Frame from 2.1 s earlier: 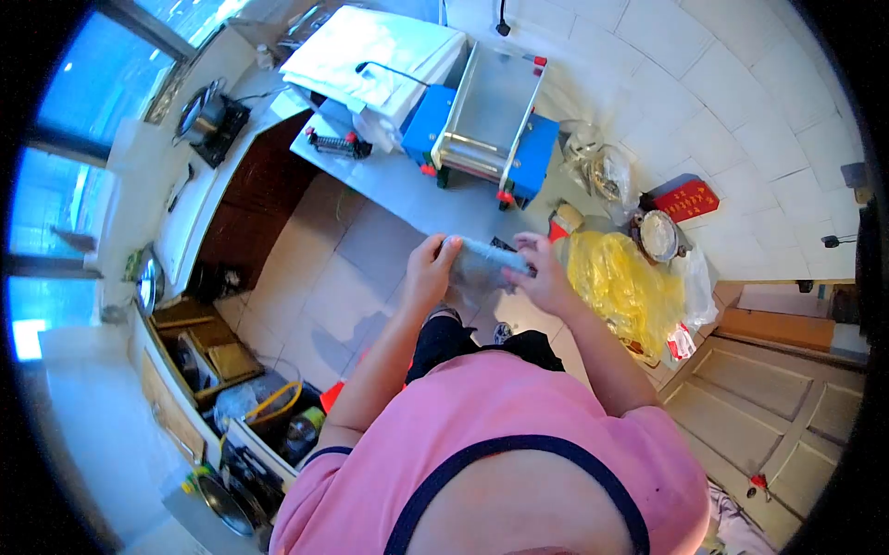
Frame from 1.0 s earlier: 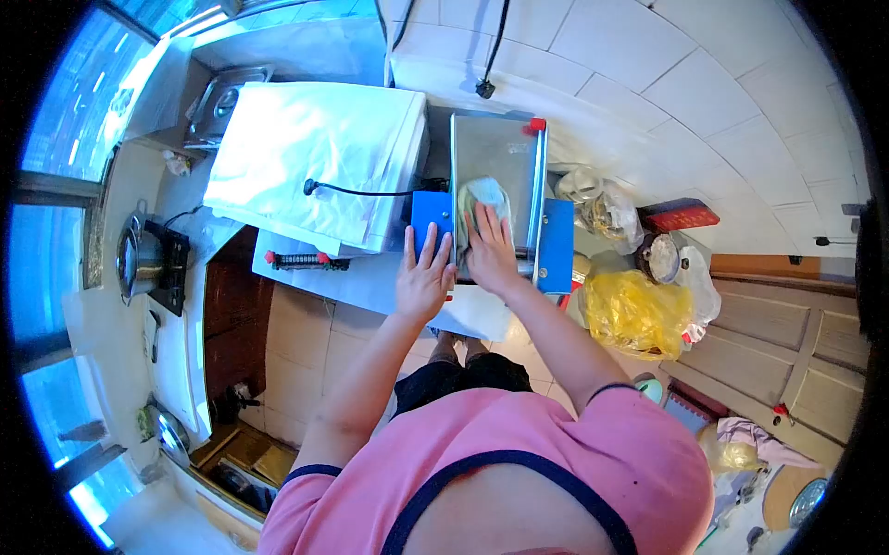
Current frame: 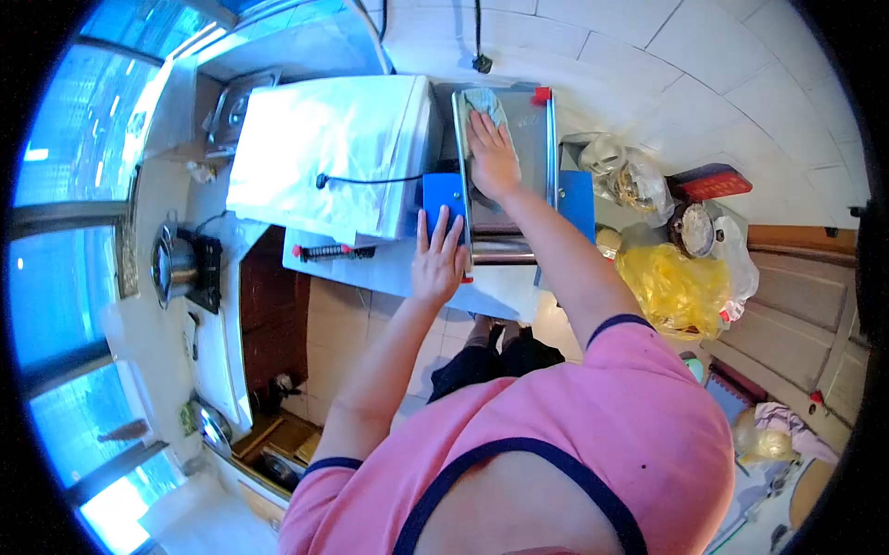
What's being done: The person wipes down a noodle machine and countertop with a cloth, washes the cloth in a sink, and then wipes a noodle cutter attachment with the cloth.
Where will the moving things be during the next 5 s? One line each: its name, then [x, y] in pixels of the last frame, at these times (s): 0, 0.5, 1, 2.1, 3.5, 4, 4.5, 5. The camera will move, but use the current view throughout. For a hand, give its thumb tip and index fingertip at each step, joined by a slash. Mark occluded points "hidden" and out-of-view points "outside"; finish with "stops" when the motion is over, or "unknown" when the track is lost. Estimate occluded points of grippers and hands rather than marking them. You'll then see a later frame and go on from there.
light blue cloth: [485, 114] [488, 279] [430, 253] [574, 193] [450, 172] [453, 178] [549, 291] [571, 229]
left hand: [462, 248]/[459, 220] [447, 250]/[424, 223] [409, 266]/[426, 256] [474, 254]/[452, 221] [452, 190]/[452, 171] [450, 198]/[454, 171] [550, 328]/[551, 304] [474, 270]/[449, 225]
right hand: [474, 158]/[471, 127] [496, 268]/[482, 265] [441, 288]/[429, 268] [568, 202]/[561, 174] [580, 288]/[581, 263] [578, 291]/[579, 262] [547, 301]/[536, 285] [564, 227]/[565, 223]

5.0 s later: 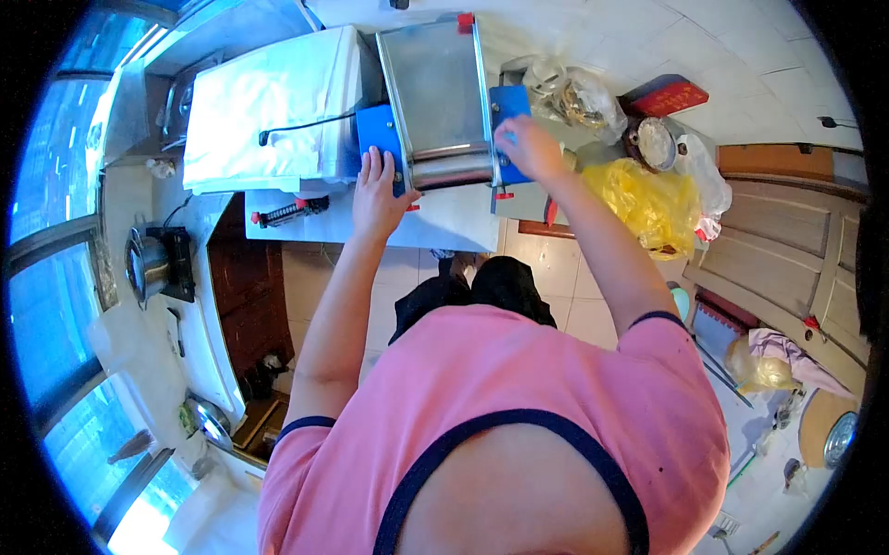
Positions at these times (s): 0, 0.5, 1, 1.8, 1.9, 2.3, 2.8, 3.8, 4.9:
light blue cloth: [508, 139] [508, 147] [508, 118] [523, 113] [510, 134] [512, 152] [502, 147] [505, 122] [516, 148]
right hand: [501, 137]/[501, 134] [499, 145]/[500, 141] [497, 128]/[498, 123] [517, 110]/[520, 107] [499, 134]/[503, 130] [505, 152]/[509, 152] [498, 155]/[503, 155] [500, 127]/[502, 127] [513, 151]/[515, 151]

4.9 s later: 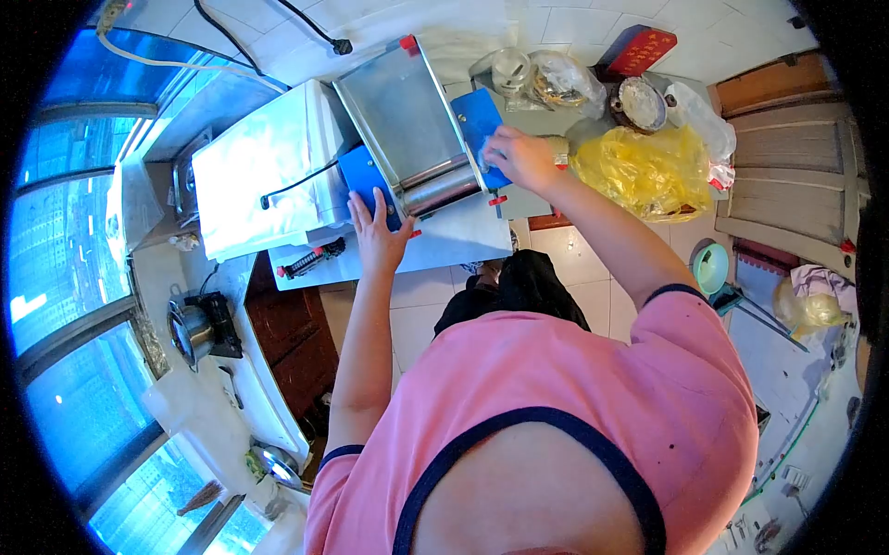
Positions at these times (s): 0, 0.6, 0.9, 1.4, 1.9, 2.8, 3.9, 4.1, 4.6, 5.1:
light blue cloth: [490, 153] [471, 104] [475, 99] [515, 209] [518, 203] [398, 266] [367, 222] [365, 221] [350, 233] [360, 221]
left hand: [410, 220]/[376, 188] [406, 222]/[376, 186] [401, 217]/[370, 178] [396, 217]/[366, 179] [392, 218]/[365, 179] [379, 294]/[381, 271] [372, 244]/[377, 221] [366, 247]/[374, 225] [355, 256]/[360, 234] [365, 243]/[370, 222]
right hand: [488, 157]/[491, 156] [470, 106]/[470, 104] [468, 97]/[473, 97] [516, 164]/[510, 170] [508, 149]/[505, 171] [396, 234]/[398, 238] [467, 167]/[473, 141] stops

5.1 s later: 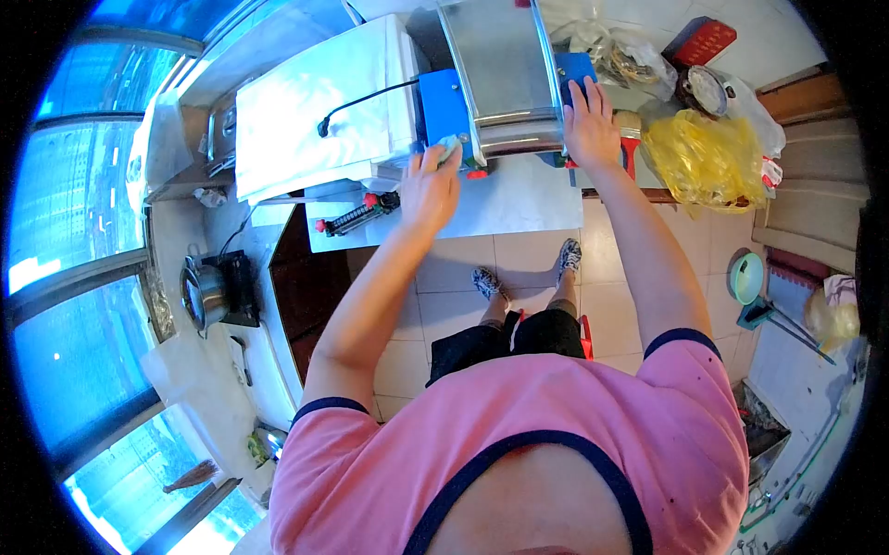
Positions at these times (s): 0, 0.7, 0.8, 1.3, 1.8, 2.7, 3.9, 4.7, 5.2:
light blue cloth: [446, 148] [445, 159] [445, 155] [446, 123] [476, 147] [514, 181] [545, 136] [531, 137] [516, 169]
left hand: [448, 174]/[458, 150] [445, 172]/[454, 144] [445, 161]/[454, 137] [440, 129]/[439, 112] [454, 164]/[448, 155] [485, 193]/[465, 179] [495, 199]/[477, 182] stops
right hand: [567, 109]/[574, 84] [569, 114]/[572, 89] [572, 112]/[573, 85] [571, 118]/[565, 94] [561, 140]/[565, 119] [520, 181]/[514, 168] [553, 164]/[556, 156] [519, 150]/[520, 143] [522, 165]/[516, 151]

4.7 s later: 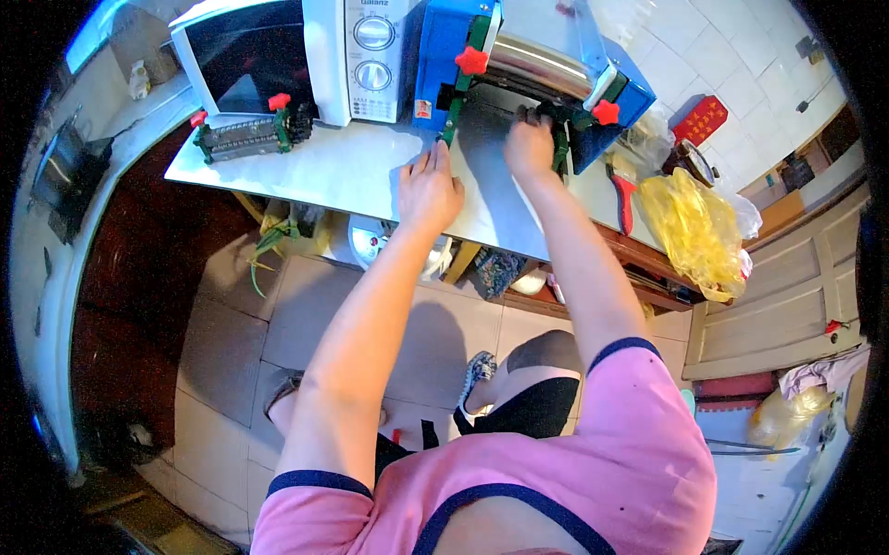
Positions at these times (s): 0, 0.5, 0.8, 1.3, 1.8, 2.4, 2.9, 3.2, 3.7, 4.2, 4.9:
light blue cloth: [529, 118] [500, 142] [453, 143] [454, 167] [402, 159] [428, 130] [431, 121] [404, 65] [429, 117] [462, 179] [396, 157]
left hand: [452, 179]/[439, 142] [454, 178]/[440, 139] [442, 183]/[434, 142] [440, 191]/[445, 176] [320, 254]/[318, 240] [346, 258]/[340, 240] [337, 259]/[332, 240] [334, 256]/[332, 240] [331, 256]/[331, 239] [328, 261]/[328, 244] [309, 263]/[309, 246]
right hand: [506, 131]/[509, 126] [514, 132]/[510, 119] [458, 127]/[453, 120] [455, 195]/[457, 176] [407, 178]/[394, 160] [437, 154]/[435, 145] [437, 153]/[437, 146] [423, 103]/[407, 75] [441, 142]/[433, 124] [456, 190]/[461, 161] [385, 155]/[394, 132]

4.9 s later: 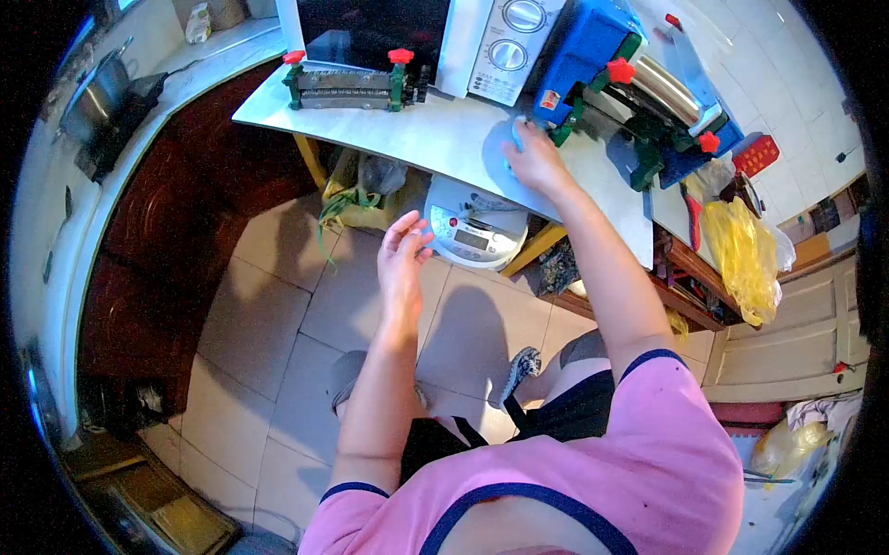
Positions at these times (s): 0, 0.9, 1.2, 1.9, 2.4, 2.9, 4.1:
light blue cloth: [517, 140] [516, 141] [384, 160] [663, 250] [609, 145] [587, 238] [380, 207]
left hand: [416, 232]/[413, 214] [392, 231]/[390, 217] [395, 230]/[394, 217] [439, 231]/[435, 217] [440, 229]/[436, 219] [442, 233]/[439, 219] [375, 221]/[380, 210]
right hand: [508, 136]/[516, 116] [511, 132]/[515, 107] [391, 166]/[377, 150] [661, 273]/[653, 263] [585, 161]/[594, 142] [603, 240]/[592, 239] [397, 183]/[384, 189]

